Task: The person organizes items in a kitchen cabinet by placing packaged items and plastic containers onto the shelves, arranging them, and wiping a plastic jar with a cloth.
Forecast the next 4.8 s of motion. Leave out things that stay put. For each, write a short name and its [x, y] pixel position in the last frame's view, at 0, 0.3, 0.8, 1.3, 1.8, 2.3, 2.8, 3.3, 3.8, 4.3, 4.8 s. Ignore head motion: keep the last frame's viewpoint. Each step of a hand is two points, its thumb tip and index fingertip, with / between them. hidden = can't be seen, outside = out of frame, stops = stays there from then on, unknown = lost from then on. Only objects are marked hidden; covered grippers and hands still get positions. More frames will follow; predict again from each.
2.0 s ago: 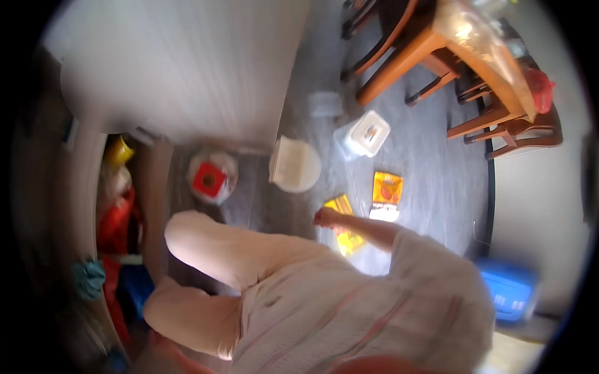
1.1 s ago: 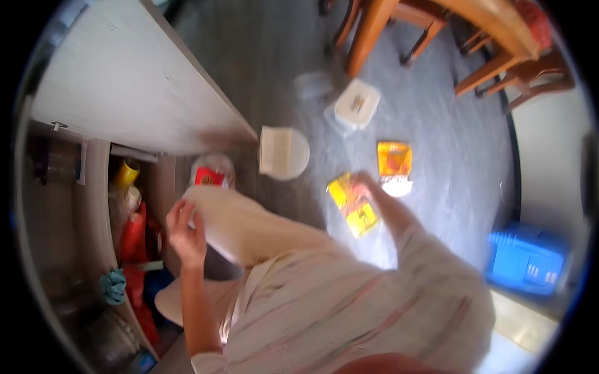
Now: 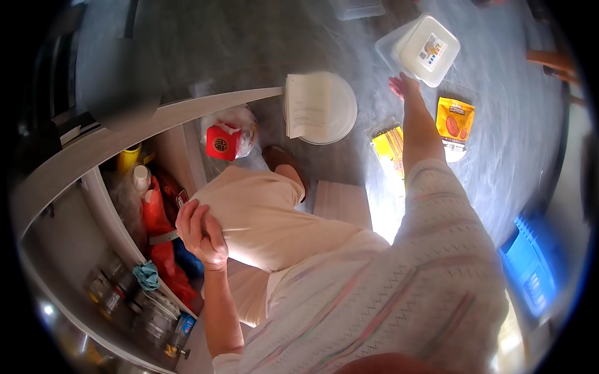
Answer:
stack of clear plastic containers: [418, 50] [416, 59] [418, 85] [430, 106] [421, 168] [295, 213] [118, 221] [87, 233] [90, 250] [87, 256] [84, 231]
clear plastic container with label: [430, 50] [428, 59] [433, 89] [443, 104] [435, 177] [298, 223] [84, 222] [70, 234] [78, 252] [78, 258] [74, 234]
right hand: [399, 73]/[400, 75] [400, 85]/[406, 85] [407, 115]/[409, 110] [431, 133]/[429, 126] [429, 198]/[432, 176] [340, 231]/[335, 199] [148, 248]/[151, 230] [108, 237]/[108, 231] [116, 251]/[111, 237] [112, 244]/[111, 242] [105, 236]/[105, 235]

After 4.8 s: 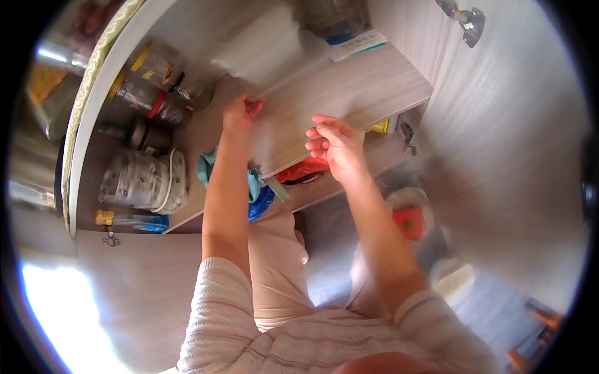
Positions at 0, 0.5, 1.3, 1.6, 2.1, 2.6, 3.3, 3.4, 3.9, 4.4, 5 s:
stack of clear plastic containers: [265, 49] [255, 37] [254, 34] [255, 32] [268, 25] [269, 24] [276, 22] [276, 24] [268, 30] [271, 27] [277, 23]
clear plastic container with label: [255, 28] [245, 19] [241, 16] [244, 15] [257, 8] [258, 8] [265, 4] [265, 5] [258, 12] [259, 11] [265, 7]
left hand: [246, 93]/[248, 97] [241, 73]/[242, 76] [232, 69]/[231, 70] [241, 59]/[241, 58] [269, 49]/[264, 50] [274, 40]/[231, 39] [293, 35]/[247, 36] [291, 36]/[251, 33] [254, 75]/[250, 56] [269, 48]/[261, 46] [279, 39]/[261, 35]
right hand: [321, 125]/[316, 119] [319, 116]/[313, 111] [317, 115]/[312, 111] [316, 115]/[310, 111] stops

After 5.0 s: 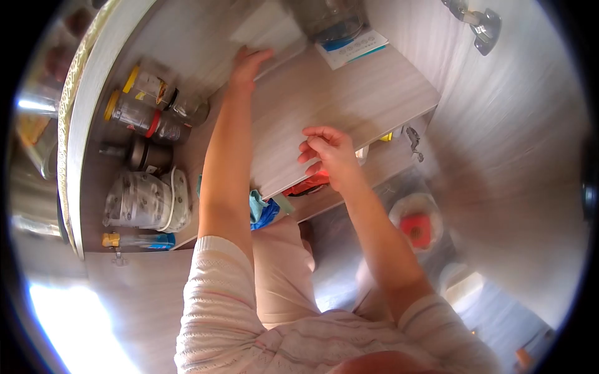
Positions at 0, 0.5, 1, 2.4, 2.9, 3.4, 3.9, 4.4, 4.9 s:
stack of clear plastic containers: [268, 33] [267, 34] [267, 35] [274, 36] [291, 37] [291, 37] [279, 37] [267, 38] [267, 38]
clear plastic container with label: [255, 15] [254, 16] [255, 17] [258, 14] [263, 14] [269, 15] [264, 11] [255, 19] [255, 19]
left hand: [271, 50]/[252, 45] [254, 48]/[248, 45] [244, 49]/[240, 51] [254, 28]/[242, 2] outside [286, 1]/outside [272, 14]/[259, 3] [210, 21]/[217, 31] [210, 25]/[226, 34]

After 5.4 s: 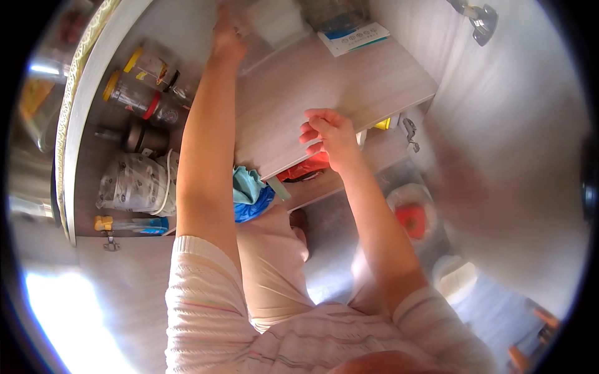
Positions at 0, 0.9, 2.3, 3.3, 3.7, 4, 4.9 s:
round plastic tub with paper booklet: [455, 279] [455, 279] [449, 287] [440, 297] stops
left hand: [221, 8]/[228, 22] [338, 226]/[340, 215] [323, 228]/[322, 218] [457, 312]/[463, 305] [467, 293]/[472, 289] [468, 286]/[472, 284] [471, 285]/[474, 282]
right hand: [313, 119]/[307, 114] [446, 293]/[444, 282] [450, 300]/[446, 298] [451, 327]/[451, 323] [483, 279]/[486, 272] [488, 255]/[493, 246] [512, 250]/[511, 261]

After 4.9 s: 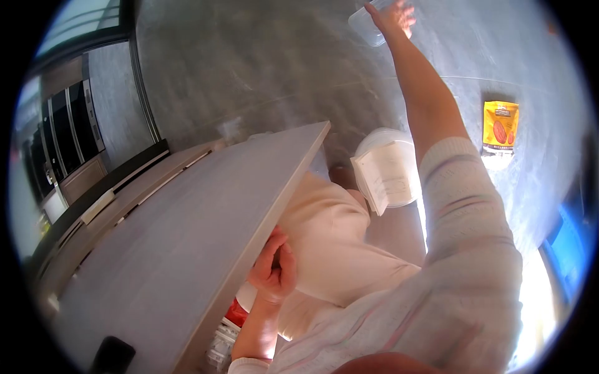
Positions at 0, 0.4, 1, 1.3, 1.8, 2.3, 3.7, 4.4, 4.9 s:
clear plastic container with label: hidden hidden hidden hidden [127, 316] [127, 316] [119, 291] [122, 297] [133, 314]
clear rectangular plastic container: [376, 22] [393, 38] [412, 154] [338, 299] [196, 306] [172, 291] [164, 287] [162, 285] [140, 277]
left hand: [284, 246]/[284, 237] [285, 243]/[285, 234] [279, 261]/[276, 256] [286, 313]/[280, 305] [194, 335]/[201, 331] [159, 314]/[165, 310] [118, 296]/[125, 293] [122, 300]/[123, 294] [138, 313]/[136, 309]
right hand: [370, 1]/outside [378, 34]/[382, 22] [398, 178]/[383, 143] [342, 348]/[297, 331] [189, 329]/[196, 317] [173, 294]/[174, 288] [158, 290]/[161, 287] [158, 292]/[159, 290] [140, 290]/[143, 288]

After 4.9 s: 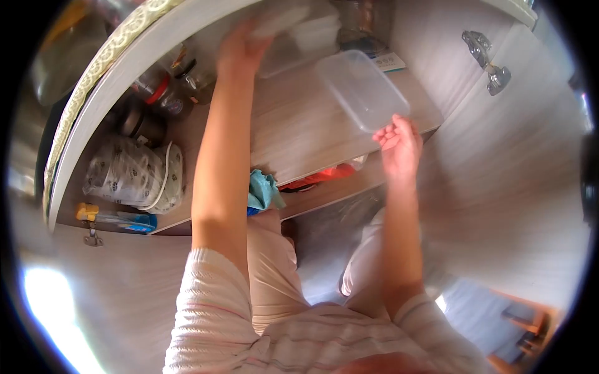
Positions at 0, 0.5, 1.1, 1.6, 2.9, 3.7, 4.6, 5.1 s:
clear plastic container with label: [279, 21] [238, 117] [231, 117] [231, 113] [265, 111] [256, 85] [306, 2] outside
clear rectangular plastic container: [362, 90] [305, 19] [318, 17] [310, 14] stops
left hand: [246, 26]/[247, 23] [241, 136]/[236, 119] [238, 135]/[237, 116] [241, 132]/[237, 113] [271, 136]/[262, 120] [241, 89]/[248, 83] outside outside
right hand: [398, 115]/[397, 120] outside/[328, 1] outside [289, 55]/[309, 53] [276, 124]/[291, 90] [309, 152]/[313, 134] [307, 156]/[307, 144] [307, 157]/[305, 148]

